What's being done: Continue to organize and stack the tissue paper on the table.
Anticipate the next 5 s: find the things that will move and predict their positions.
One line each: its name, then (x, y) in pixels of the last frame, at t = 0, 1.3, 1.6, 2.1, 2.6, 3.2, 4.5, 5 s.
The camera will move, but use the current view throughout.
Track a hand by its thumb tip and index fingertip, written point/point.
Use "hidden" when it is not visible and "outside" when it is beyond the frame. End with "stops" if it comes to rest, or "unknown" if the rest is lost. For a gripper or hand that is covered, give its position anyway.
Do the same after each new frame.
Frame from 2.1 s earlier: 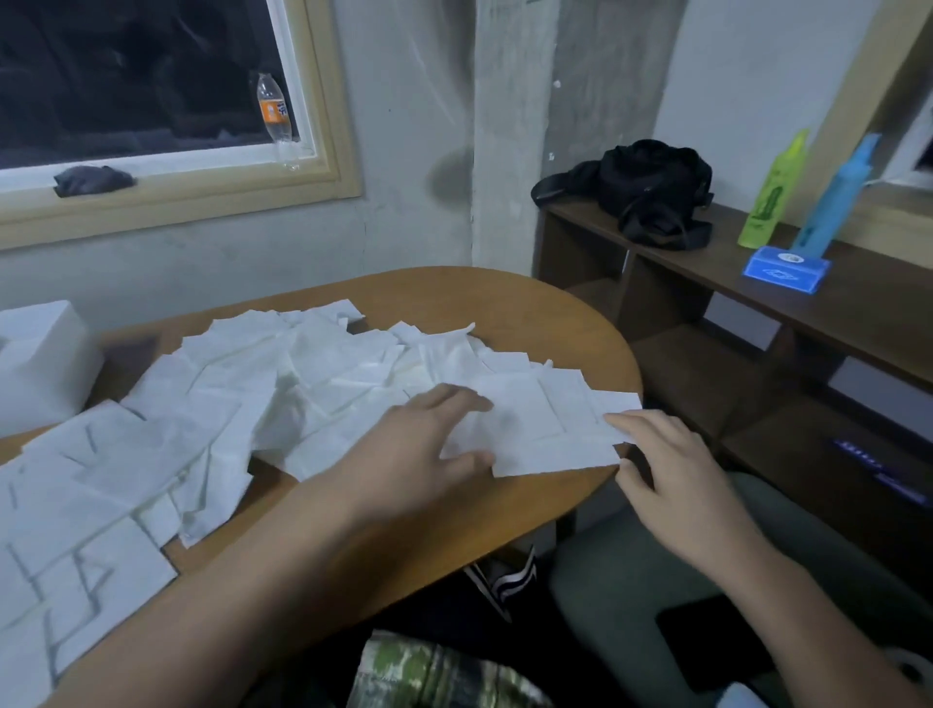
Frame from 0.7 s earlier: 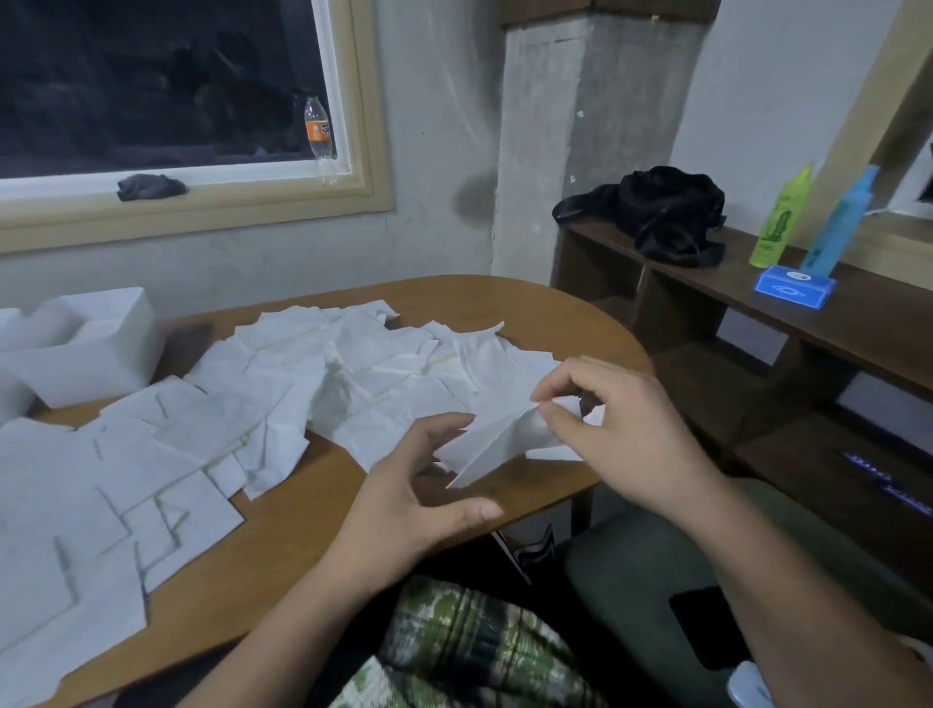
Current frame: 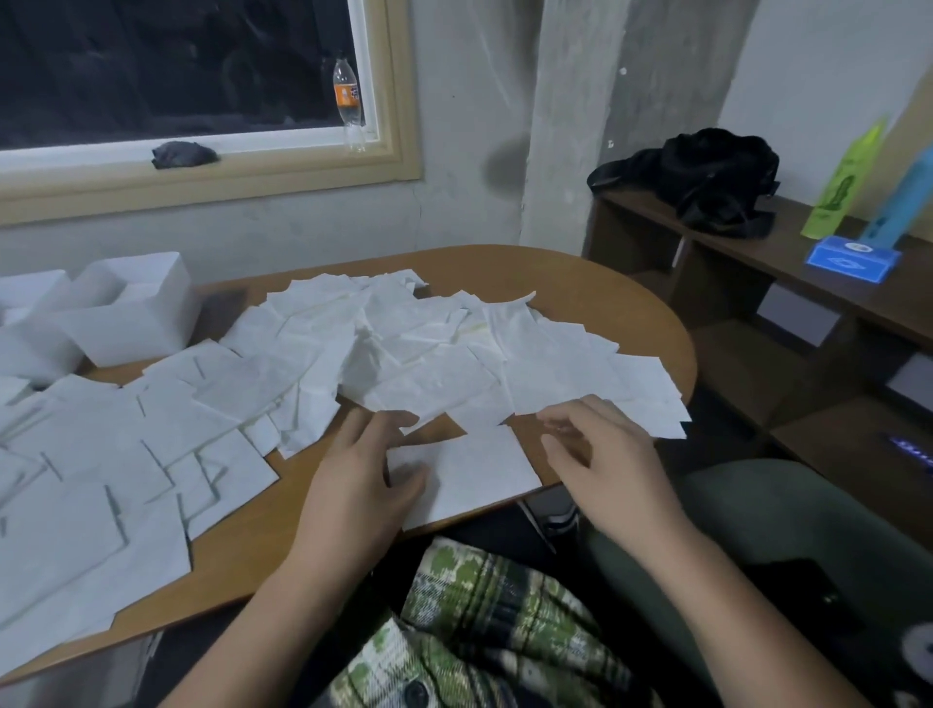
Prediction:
white folded tissue: (598, 384) (598, 384) (598, 384) (600, 385) (572, 380) (494, 417) (456, 481) (456, 481)
left hand: (418, 469)/(418, 422) (440, 474)/(450, 455) (439, 473)/(449, 454) (443, 461)/(455, 439) (528, 412)/(506, 358) (452, 410)/(436, 415) (419, 476)/(400, 420) (422, 456)/(430, 439)
right hand: (553, 444)/(540, 424) (644, 444)/(628, 433) (657, 458)/(632, 441) (652, 398)/(637, 382) (605, 353)/(585, 329) (545, 412)/(545, 380) (541, 433)/(543, 415) (552, 404)/(551, 415)

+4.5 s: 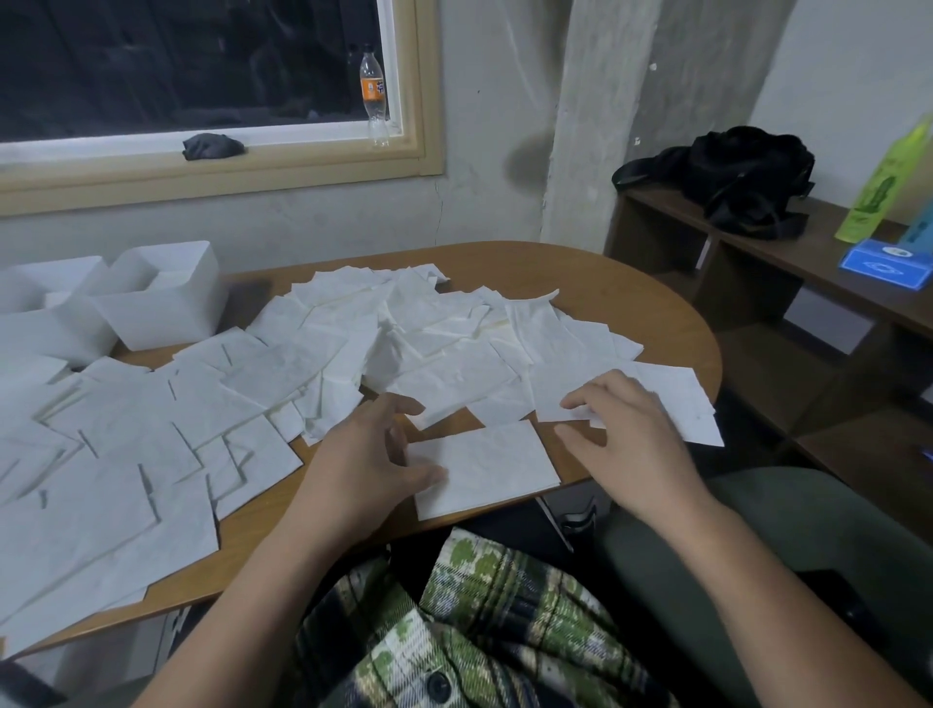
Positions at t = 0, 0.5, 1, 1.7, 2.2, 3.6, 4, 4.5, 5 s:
white folded tissue: (580, 391) (577, 390) (505, 411) (497, 418) (484, 428) (484, 470) stops
white folded tissue: hidden hidden (647, 397) (647, 397) (647, 397) (647, 397) (645, 396) (619, 376) (480, 397)
left hand: (440, 468)/(422, 411) (444, 448)/(451, 432) (456, 450)/(454, 399) (438, 425)/(439, 428) (421, 420)/(410, 414) (428, 442)/(415, 431) (425, 437)/(418, 437) (422, 429)/(418, 433) (467, 437)/(448, 393)
right hand: (562, 430)/(565, 413) (573, 402)/(572, 413) (513, 427)/(518, 434) (544, 424)/(543, 421) (540, 409)/(549, 391) (589, 399)/(596, 391) (594, 384)/(597, 393) (593, 369)/(590, 367) (513, 363)/(514, 362)

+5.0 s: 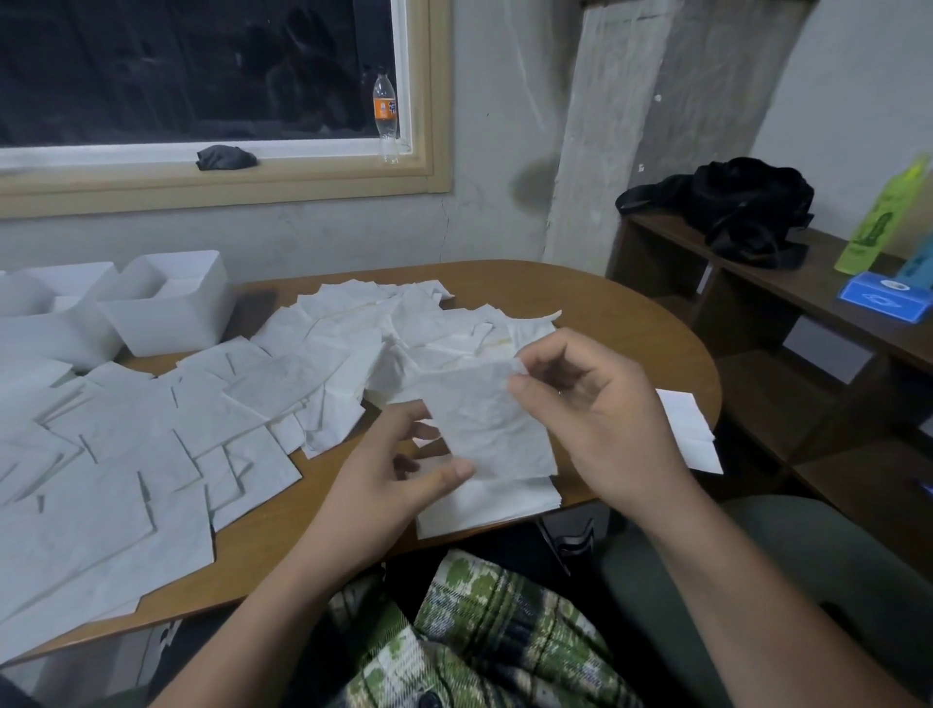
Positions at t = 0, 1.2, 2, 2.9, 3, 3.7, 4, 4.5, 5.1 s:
white folded tissue: (485, 420) (477, 483) stops
white folded tissue: hidden (648, 421) (648, 421) (634, 416) (626, 410) (507, 400) (522, 390) (554, 390) (555, 443)
left hand: (468, 456)/(450, 411) (441, 452)/(425, 452) (439, 458)/(425, 444) (422, 437)/(425, 446) (422, 435)/(423, 445) (501, 380)/(496, 370) (489, 358)/(483, 365) (531, 376)/(520, 367) (497, 416)/(495, 433)
right hand: (516, 384)/(518, 384) (530, 468)/(539, 457) (613, 430)/(617, 420) (622, 410)/(626, 421) (619, 402)/(622, 413) (541, 385)/(540, 396) (546, 371)/(538, 380) (576, 354)/(581, 364) (597, 415)/(598, 420)

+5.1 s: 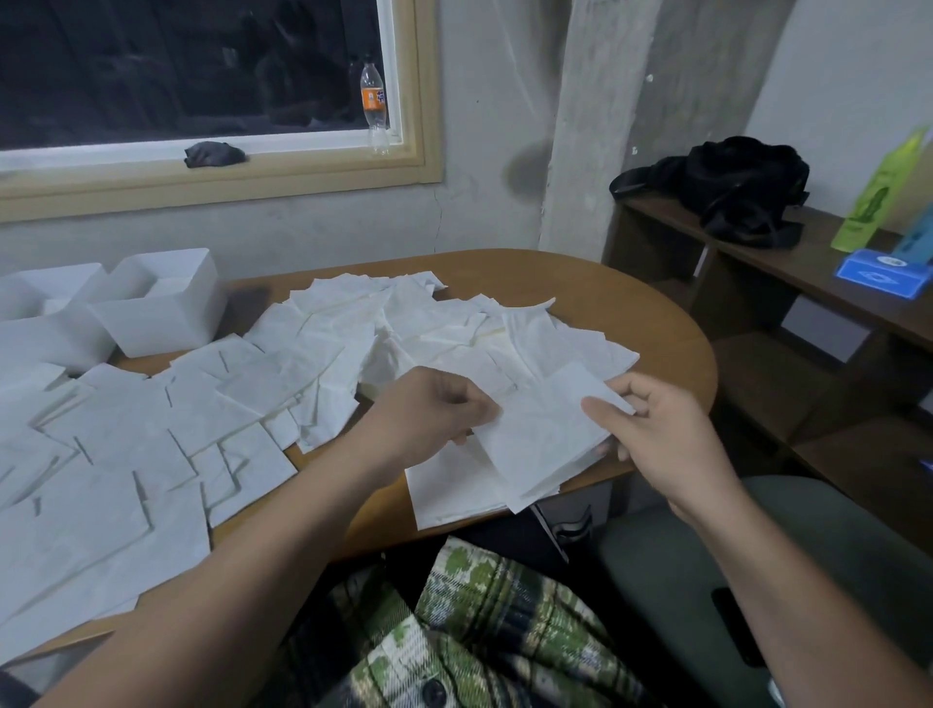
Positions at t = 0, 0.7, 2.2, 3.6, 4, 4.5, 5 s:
white folded tissue: (548, 431) (477, 476) (484, 495) hidden hidden hidden hidden
white folded tissue: (551, 474) (543, 458) (490, 428) (480, 475) stops
white folded tissue: hidden hidden (546, 350) (546, 350) (544, 350) (523, 363) (477, 417)
left hand: (491, 406)/(489, 422) (493, 446)/(478, 440) (459, 382)/(464, 385) (413, 425)/(415, 427) (409, 429)/(415, 432) (411, 426)/(412, 411) (433, 401)/(433, 399)
right hand: (591, 401)/(592, 406) (574, 435)/(591, 419) (542, 423)/(526, 402) (547, 379)/(556, 374) (557, 380)/(559, 390) (531, 391)/(532, 398) (522, 400)/(526, 410)

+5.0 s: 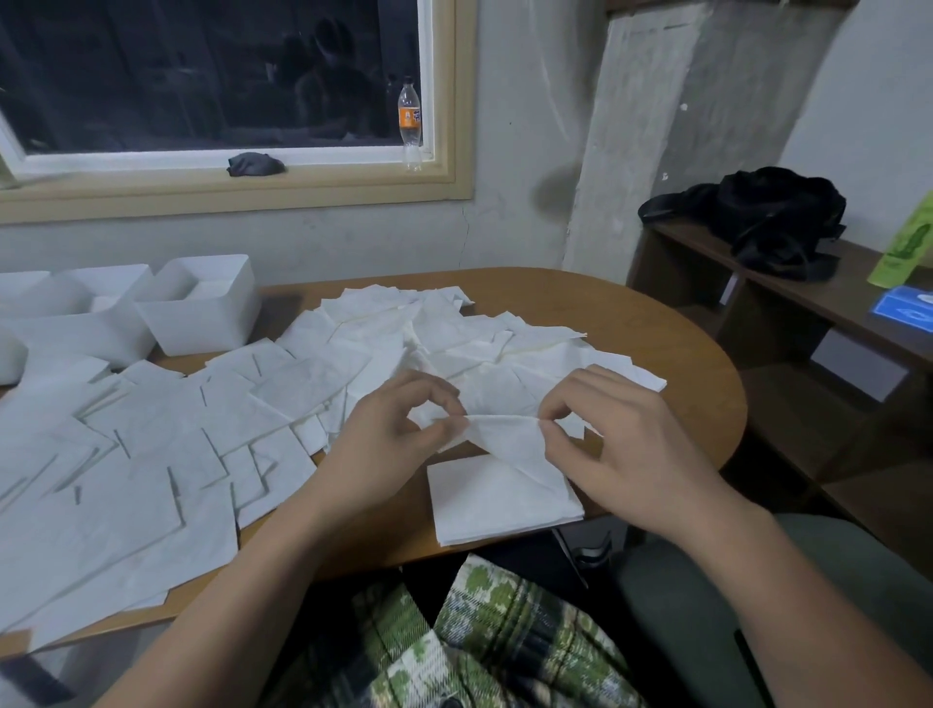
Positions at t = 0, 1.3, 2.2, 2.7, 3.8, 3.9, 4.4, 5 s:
white folded tissue: (513, 438) (511, 499) (511, 499) (511, 499) (511, 499) (511, 499) hidden hidden
white folded tissue: hidden (579, 375) (569, 372) (566, 376) (515, 448) (513, 463) (505, 488) (506, 492)
left hand: (462, 417)/(462, 415) (454, 459)/(448, 458) (439, 447)/(441, 453) (448, 418)/(445, 403) (453, 435)/(437, 451) (456, 452)/(434, 467) (456, 482)/(434, 456) (439, 447)/(432, 440)
right hand: (552, 422)/(557, 433) (582, 424)/(583, 425) (602, 371)/(604, 379) (598, 360)/(595, 365) (558, 422)/(568, 425) (555, 436)/(567, 435) (549, 471)/(559, 448) (573, 371)/(574, 367)

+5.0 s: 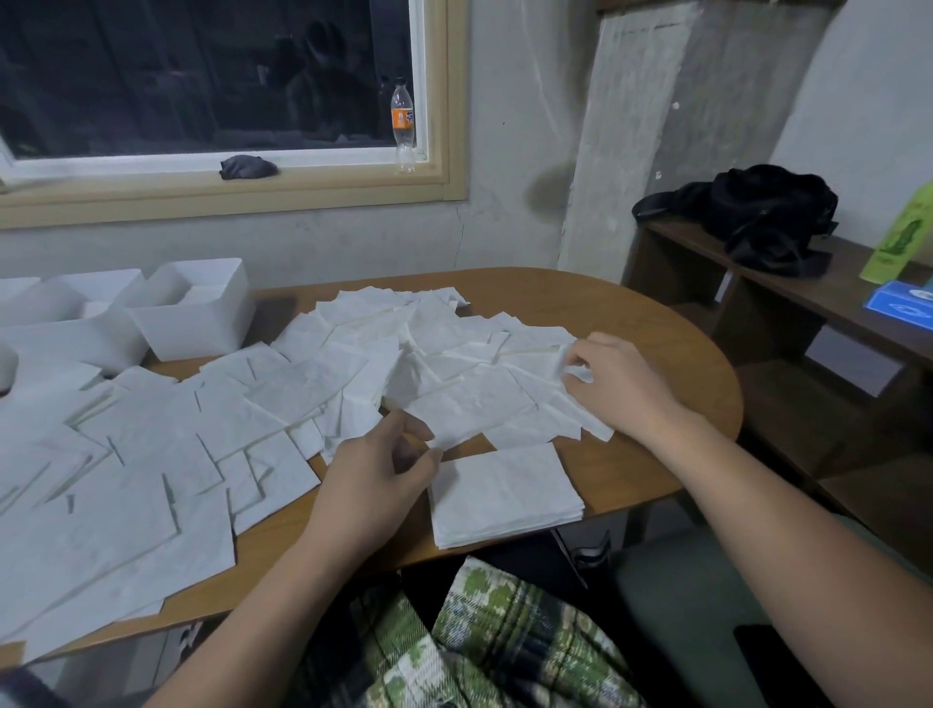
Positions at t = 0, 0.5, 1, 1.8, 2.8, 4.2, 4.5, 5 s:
white folded tissue: (563, 378) (558, 378) (532, 378) (506, 436) (505, 489) (500, 495) stops
white folded tissue: hidden hidden hidden (607, 392) (607, 392) (622, 388) (622, 388) (635, 388)
left hand: (436, 449)/(429, 442) (434, 447)/(426, 450) (433, 442)/(426, 430) (434, 417)/(435, 431) (433, 482)/(415, 494) (599, 403)/(609, 392) (598, 398)/(607, 389) (591, 379)/(609, 364)
right hand: (569, 371)/(570, 367) (573, 373)/(576, 386) (562, 380)/(564, 389) (547, 432)/(554, 443) (562, 468)/(571, 453) (648, 478)/(629, 458) (648, 478)/(630, 459) (643, 447)/(683, 407)

